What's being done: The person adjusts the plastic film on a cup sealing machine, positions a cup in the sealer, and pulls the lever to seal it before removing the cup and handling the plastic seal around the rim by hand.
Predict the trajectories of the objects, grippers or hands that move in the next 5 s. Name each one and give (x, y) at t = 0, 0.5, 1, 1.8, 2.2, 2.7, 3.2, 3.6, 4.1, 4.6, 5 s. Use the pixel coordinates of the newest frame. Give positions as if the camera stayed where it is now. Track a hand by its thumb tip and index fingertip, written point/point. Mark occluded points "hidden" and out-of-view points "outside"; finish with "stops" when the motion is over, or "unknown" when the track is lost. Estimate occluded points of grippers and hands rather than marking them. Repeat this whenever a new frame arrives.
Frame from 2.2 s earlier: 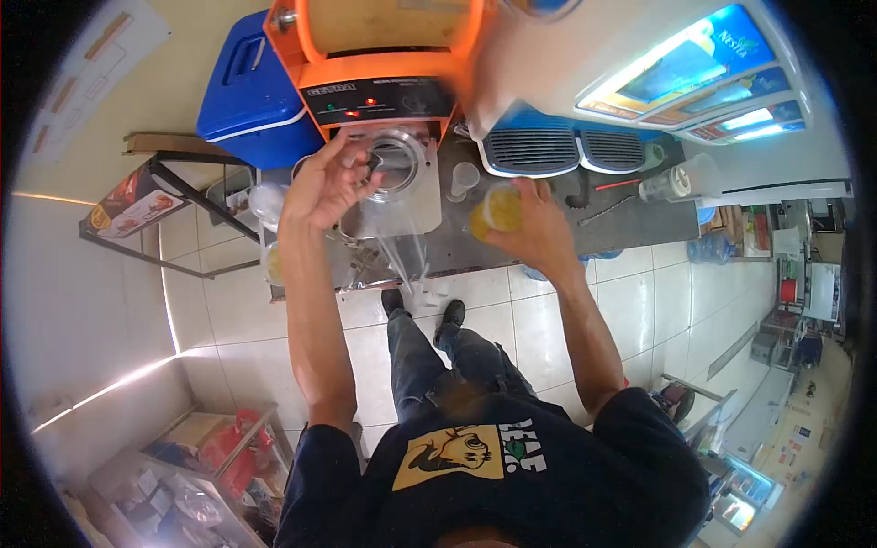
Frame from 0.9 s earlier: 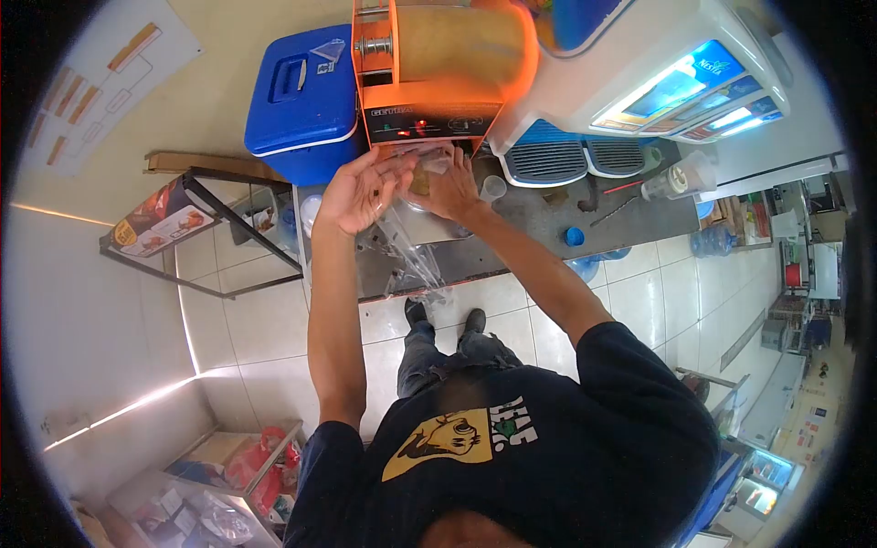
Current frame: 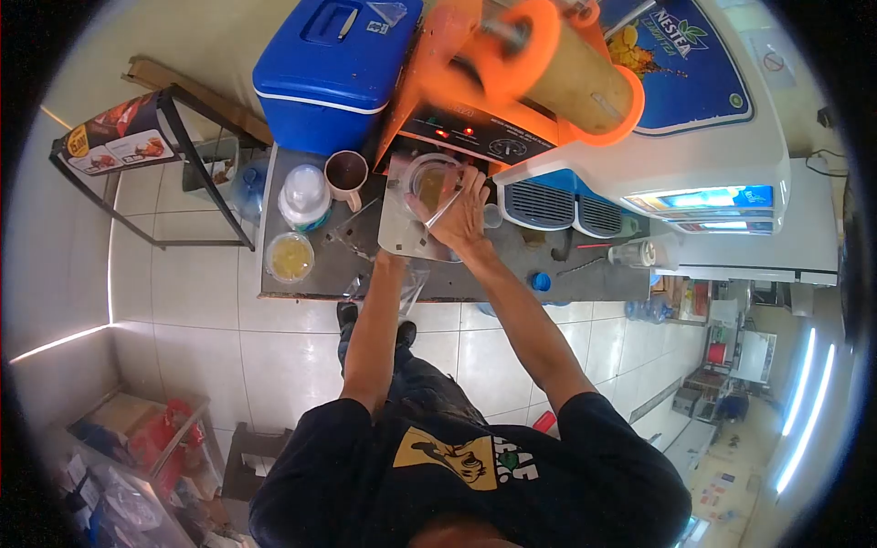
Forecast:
clear plastic sealing film: (408, 285) (410, 282) (402, 281) (398, 281) (400, 279) (399, 261) (399, 255) (410, 240) (418, 222) (419, 216) (406, 218)
sliding metal cup holder tray: (422, 211) (422, 211) (422, 211) (422, 211) (422, 211) (431, 190) (431, 194) (431, 194) (430, 188) (429, 181) (411, 186)
left hand: (392, 216)/(405, 202) (392, 205)/(410, 196) (383, 251)/(399, 258) (392, 270)/(392, 279) (396, 270)/(394, 283) (394, 269)/(390, 282) (378, 232)/(368, 223) (380, 206)/(394, 211) (393, 209)/(402, 219) (393, 199)/(399, 214) (386, 187)/(395, 189)
right hand: (411, 204)/(451, 171) (463, 221)/(455, 218) (455, 236)/(455, 247) (465, 245)/(445, 241) (464, 243)/(451, 236) (468, 221)/(456, 217) (487, 238)/(479, 240) (484, 226)/(469, 222) (473, 226)/(457, 224) (473, 217)/(455, 218) (463, 212)/(474, 199)

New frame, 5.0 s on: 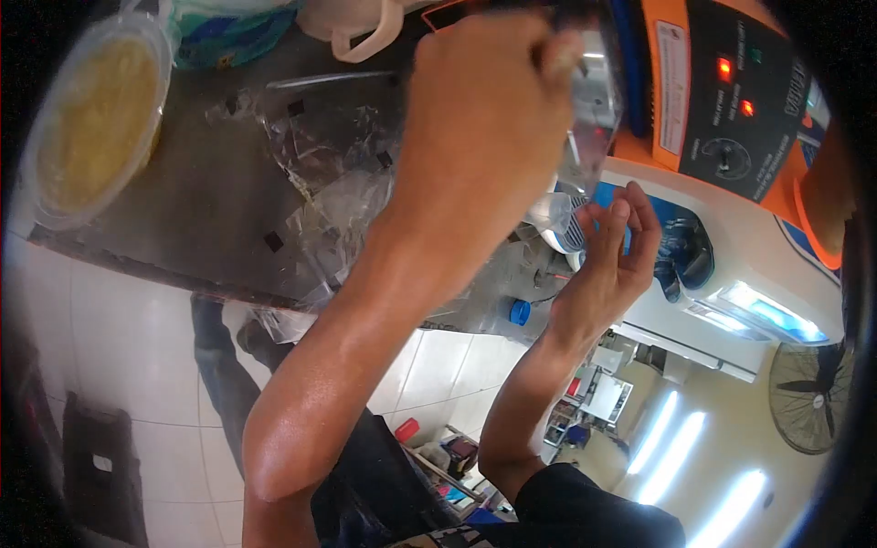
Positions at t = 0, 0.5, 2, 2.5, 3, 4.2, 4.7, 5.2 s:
clear plastic sealing film: (582, 151) (579, 132) (551, 98) (586, 174) (586, 174) (586, 174) (586, 174) (577, 118)
sliding metal cup holder tray: (592, 85) (587, 54) (592, 47) stops
left hand: (578, 38)/(555, 61) (567, 48)/(547, 73) (470, 76)/(452, 68) (610, 97)/(567, 72) unknown
right hand: (621, 205)/(628, 189) (636, 182)/(611, 164) (624, 157)/(606, 135) (836, 375)/(831, 345) unknown

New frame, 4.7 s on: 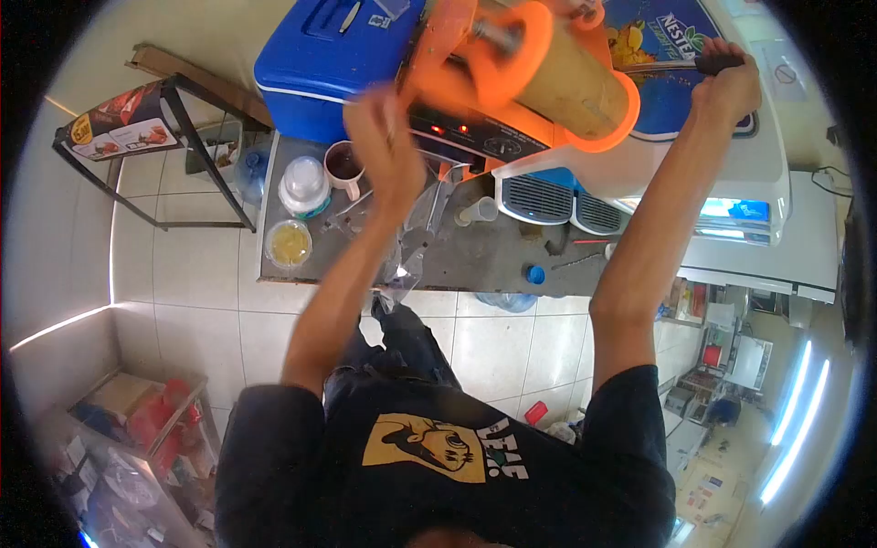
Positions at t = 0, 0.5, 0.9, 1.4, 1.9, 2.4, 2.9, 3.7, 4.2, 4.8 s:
clear plastic sealing film: (428, 212) (430, 181) (430, 185) (428, 174) (419, 186) (421, 167) (422, 164) (410, 214) stops
metal sealer lever with black grip: (685, 64) (726, 46) (761, 50) (753, 87) hidden hidden hidden (719, 92) (684, 97) (706, 102)
left hand: (391, 101)/(386, 85) (398, 153)/(412, 151) (400, 152)/(408, 156) (401, 148)/(412, 156) (395, 153)/(414, 159) (395, 145)/(411, 151) (396, 143)/(412, 148) (389, 169)/(375, 172) outside outside
right hand: (744, 59)/(730, 45) (764, 44)/(746, 27) (749, 20)/(741, 16) (793, 85)/(792, 88) unknown

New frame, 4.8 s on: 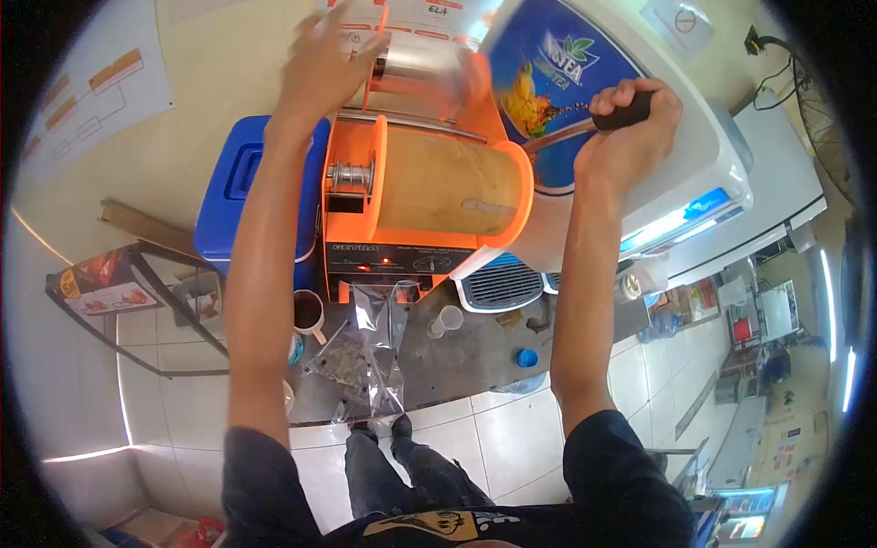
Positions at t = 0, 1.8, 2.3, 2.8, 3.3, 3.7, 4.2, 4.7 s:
clear plastic sealing film: (380, 336) (380, 336) (380, 336) (381, 318) (382, 297) (374, 285) (369, 283) (365, 281)

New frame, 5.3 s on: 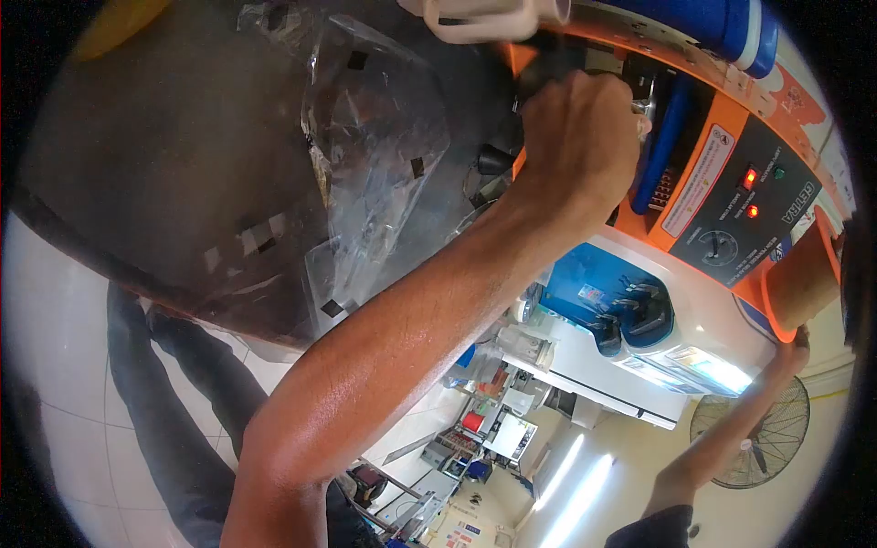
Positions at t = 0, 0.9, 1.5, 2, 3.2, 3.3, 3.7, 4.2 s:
clear plastic sealing film: (639, 137) (631, 158) (630, 160) (628, 158) (556, 213) stops
metal sealer lever with black grip: hidden hidden hidden hidden (783, 347) (789, 353) (727, 374) (729, 373)
right hand: (804, 330)/(800, 325) (801, 335)/(799, 330) (799, 330)/(798, 325) (800, 340)/(799, 337) (788, 379)/(790, 369) (790, 381)/(791, 372) (720, 457)/(704, 453) (725, 451)/(718, 439)

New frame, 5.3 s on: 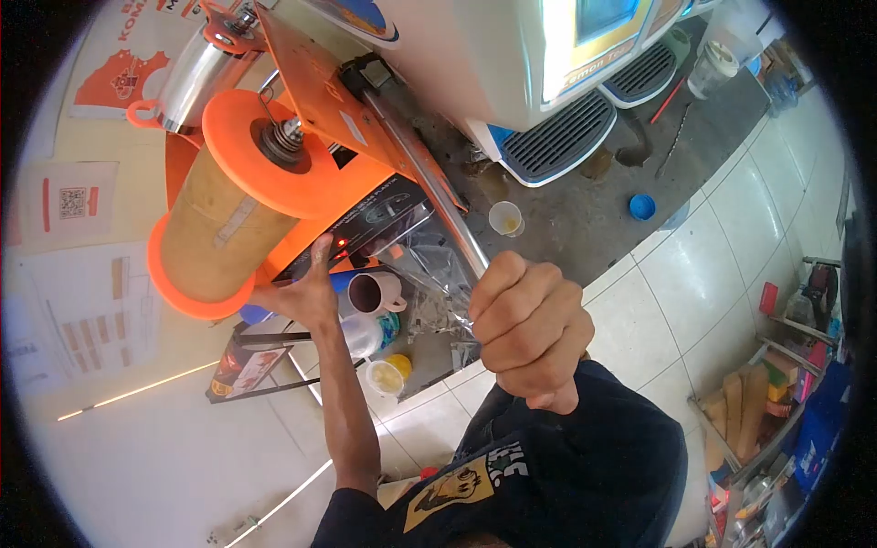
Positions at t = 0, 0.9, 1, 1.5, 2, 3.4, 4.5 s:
metal sealer lever with black grip: (459, 233) (444, 223) (426, 220) (128, 27) hidden (418, 221) (466, 200)
left hand: (322, 232)/(231, 254) (319, 232)/(252, 242) (317, 228)/(249, 240) (310, 235)/(222, 258) (309, 238)/(225, 258) (316, 236)/(290, 235) (338, 232)/(288, 231)
right hand: (541, 402)/(501, 375) (524, 393)/(499, 368) (521, 399)/(491, 366) unknown

